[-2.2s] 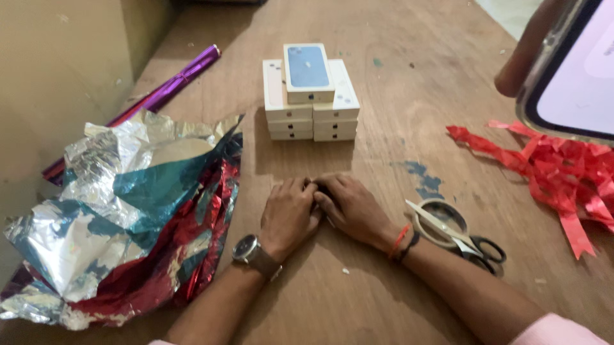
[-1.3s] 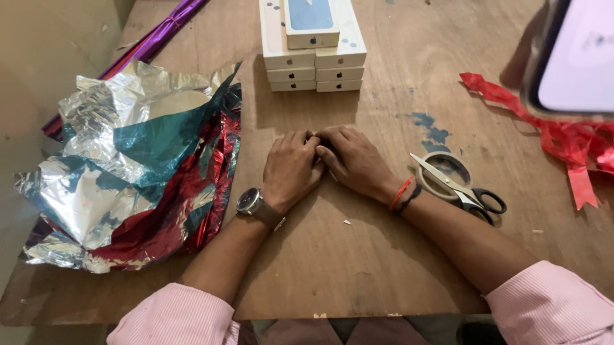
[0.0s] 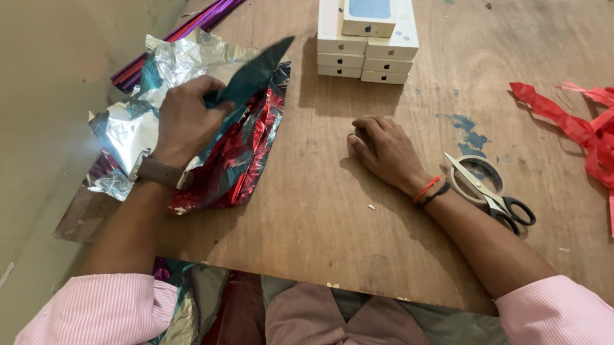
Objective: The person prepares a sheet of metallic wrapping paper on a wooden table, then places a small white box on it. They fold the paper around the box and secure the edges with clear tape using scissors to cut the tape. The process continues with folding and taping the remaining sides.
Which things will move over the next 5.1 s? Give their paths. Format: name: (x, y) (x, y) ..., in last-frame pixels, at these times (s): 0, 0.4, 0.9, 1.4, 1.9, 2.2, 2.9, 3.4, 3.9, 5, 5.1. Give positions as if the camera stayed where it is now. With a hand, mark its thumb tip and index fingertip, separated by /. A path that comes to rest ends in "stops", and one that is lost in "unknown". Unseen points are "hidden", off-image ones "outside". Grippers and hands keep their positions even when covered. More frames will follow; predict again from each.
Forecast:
teal and silver foil sheet: (211, 77) (229, 62) (339, 115) (372, 122) (372, 122) (372, 122) (365, 125) (357, 128) (354, 132) (364, 137) (367, 130)
red and silver foil sheet: (139, 134) (139, 134) (139, 134) (139, 134) (155, 118) (138, 114) (160, 114) stops
black-handled scissors: (494, 198) (494, 198) (494, 198) (494, 198) (494, 198) (494, 198) (494, 198) (494, 198) (497, 194) (516, 193) (516, 193)
roll of clear tape: (475, 179) (475, 179) (475, 179) (475, 179) (475, 179) (475, 179) (475, 179) (475, 179) (481, 171) (508, 173) (508, 173)
left hand: (233, 106)/(224, 88) (229, 57)/(226, 51) (338, 201)/(352, 193) (268, 146)/(243, 109) (251, 146)/(240, 105) (240, 136)/(221, 93) (352, 169)/(345, 133) (353, 171)/(348, 139) (330, 166)/(340, 139) (271, 169)/(284, 149) (267, 169)/(280, 149)
right hand: (354, 140)/(358, 125) (352, 141)/(356, 136) (364, 141)/(363, 132) (374, 143)/(372, 131) (375, 149)/(373, 132) (377, 149)/(374, 129) (380, 149)/(377, 123) (492, 150)/(494, 133) (496, 162)/(502, 147) (437, 192)/(432, 174) (444, 186)/(444, 173)

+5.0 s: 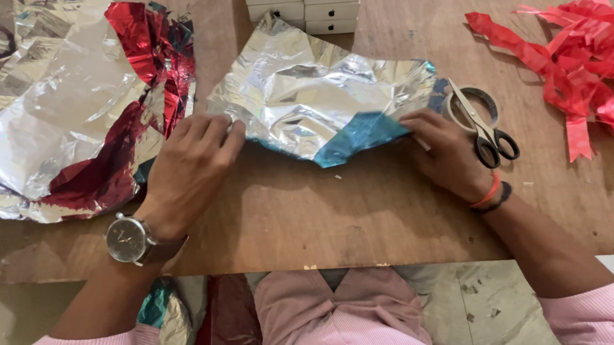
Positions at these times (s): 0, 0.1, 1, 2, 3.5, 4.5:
teal and silver foil sheet: (321, 96) (324, 88) (317, 94) (331, 93) (323, 121) (323, 119)
red and silver foil sheet: (82, 110) (82, 110) (82, 110) (82, 110) (82, 110) (66, 69)
left hand: (224, 149)/(234, 124) (219, 150)/(229, 125) (229, 187)/(238, 165) (292, 128)/(277, 91) (255, 157)/(254, 134) (73, 96)/(67, 86)
right hand: (405, 142)/(398, 124) (411, 135)/(409, 120) (418, 136)/(413, 125) (301, 146)/(315, 102) (362, 71)/(377, 44) (360, 71)/(375, 46)

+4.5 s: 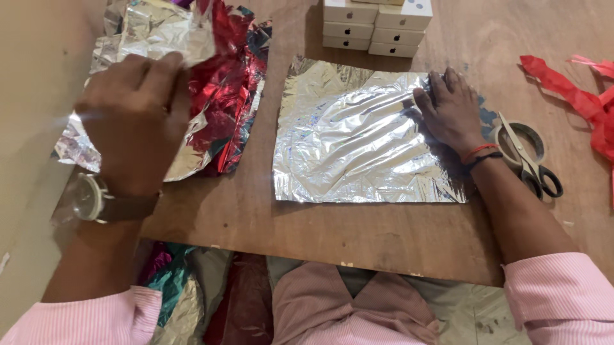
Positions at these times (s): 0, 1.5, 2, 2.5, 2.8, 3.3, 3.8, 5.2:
teal and silver foil sheet: (369, 132) (415, 191) (415, 191) (415, 191) (415, 191) (415, 191) hidden hidden
red and silver foil sheet: (173, 48) (333, 126) (377, 107) (377, 106) (373, 115) (373, 131) (387, 135) (367, 138)
left hand: (179, 73)/(177, 63) (374, 220)/(383, 197) (353, 217)/(365, 193) (301, 173)/(315, 157) (294, 171)/(306, 153) (276, 190)/(296, 172) (316, 171)/(312, 157) (345, 134)/(321, 85)
right hand: (417, 93)/(433, 71) (381, 117)/(392, 83) (442, 105)/(439, 90) (486, 138)/(500, 98) (470, 156)/(466, 141) (483, 190)/(464, 171) (491, 203)/(496, 165) (342, 122)/(361, 86)

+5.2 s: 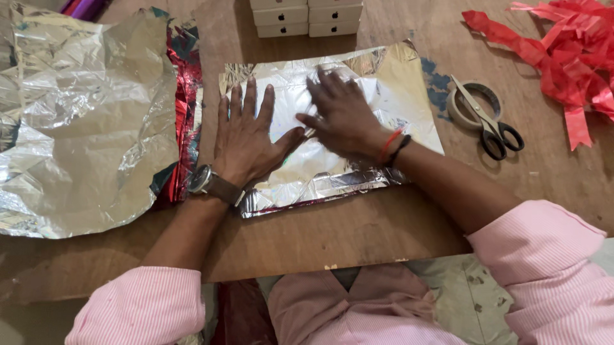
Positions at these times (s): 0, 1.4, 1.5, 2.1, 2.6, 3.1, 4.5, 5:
red and silver foil sheet: (326, 134) (330, 130) (331, 130) (411, 173) (411, 173) (411, 173) hidden hidden
teal and silver foil sheet: (86, 125) (94, 107) (105, 100) (305, 119) (326, 130) (340, 122) (340, 121) (336, 114)
left hand: (303, 134)/(267, 86) (146, 122)/(135, 129) (132, 116)/(124, 121) (336, 158)/(340, 150) (329, 202)/(342, 186) (264, 190)/(267, 176) (336, 159)/(303, 101) (330, 162)/(307, 101)
right hand: (298, 121)/(309, 78) (361, 96)/(380, 57) (364, 91)/(382, 58) (448, 35)/(396, 53) (405, 63)/(393, 61) (419, 79)/(410, 58) (368, 134)/(380, 94) (292, 153)/(294, 94)

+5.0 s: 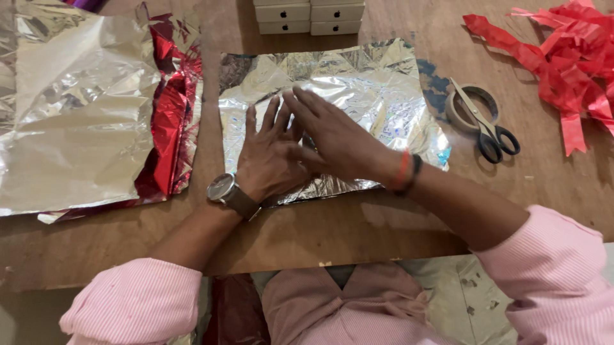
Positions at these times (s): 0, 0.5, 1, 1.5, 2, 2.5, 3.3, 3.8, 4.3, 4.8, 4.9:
teal and silver foil sheet: (331, 115) (333, 125) (331, 116) (322, 123) (323, 126) (322, 119) (323, 121) (365, 125) (262, 128) hidden hidden
red and silver foil sheet: (82, 115) (82, 115) (82, 115) (82, 115) (82, 115) (63, 128) (97, 96) (260, 99) (327, 112) (329, 120) (328, 120)
left hand: (328, 163)/(305, 101) (335, 160)/(301, 104) (327, 161)/(301, 101) (331, 160)/(298, 103) (288, 117)/(246, 82) (176, 108)/(159, 107) (90, 94)/(90, 94) (313, 169)/(324, 148) (302, 198)/(308, 183) (291, 197)/(299, 181) (289, 198)/(299, 180)
right hand: (289, 153)/(292, 95) (353, 80)/(371, 43) (308, 170)/(312, 113) (382, 161)/(393, 112) (384, 162)/(392, 115) (383, 157)/(391, 111) (384, 157)/(391, 111) (383, 159)/(392, 113) (384, 159)/(391, 113) (407, 153)/(400, 137) (430, 129)/(415, 103)

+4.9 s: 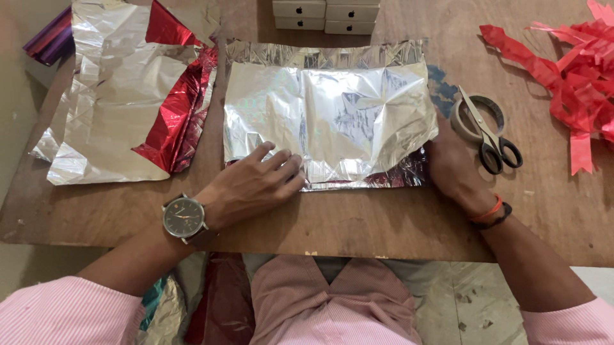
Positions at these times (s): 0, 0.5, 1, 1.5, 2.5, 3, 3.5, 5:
red and silver foil sheet: (328, 113) (335, 118) (331, 114) (331, 115) (327, 115) (329, 120) (331, 119) (384, 170)
red and silver foil sheet: (129, 96) (129, 96) (129, 96) (129, 96) (129, 96) (129, 96) (129, 96) (292, 106)
left hand: (283, 185)/(294, 170) (305, 148)/(295, 124) (313, 155)/(298, 102) (313, 154)/(297, 102) (311, 155)/(296, 100) (311, 97)/(291, 59) (274, 98)/(256, 58) (312, 184)/(319, 172)
right hand: (428, 133)/(416, 106) (492, 114)/(467, 97) (445, 109)/(427, 92) (315, 124)/(300, 98) (355, 148)/(366, 101) (353, 154)/(368, 106) (353, 155)/(368, 107) (364, 136)/(389, 82)

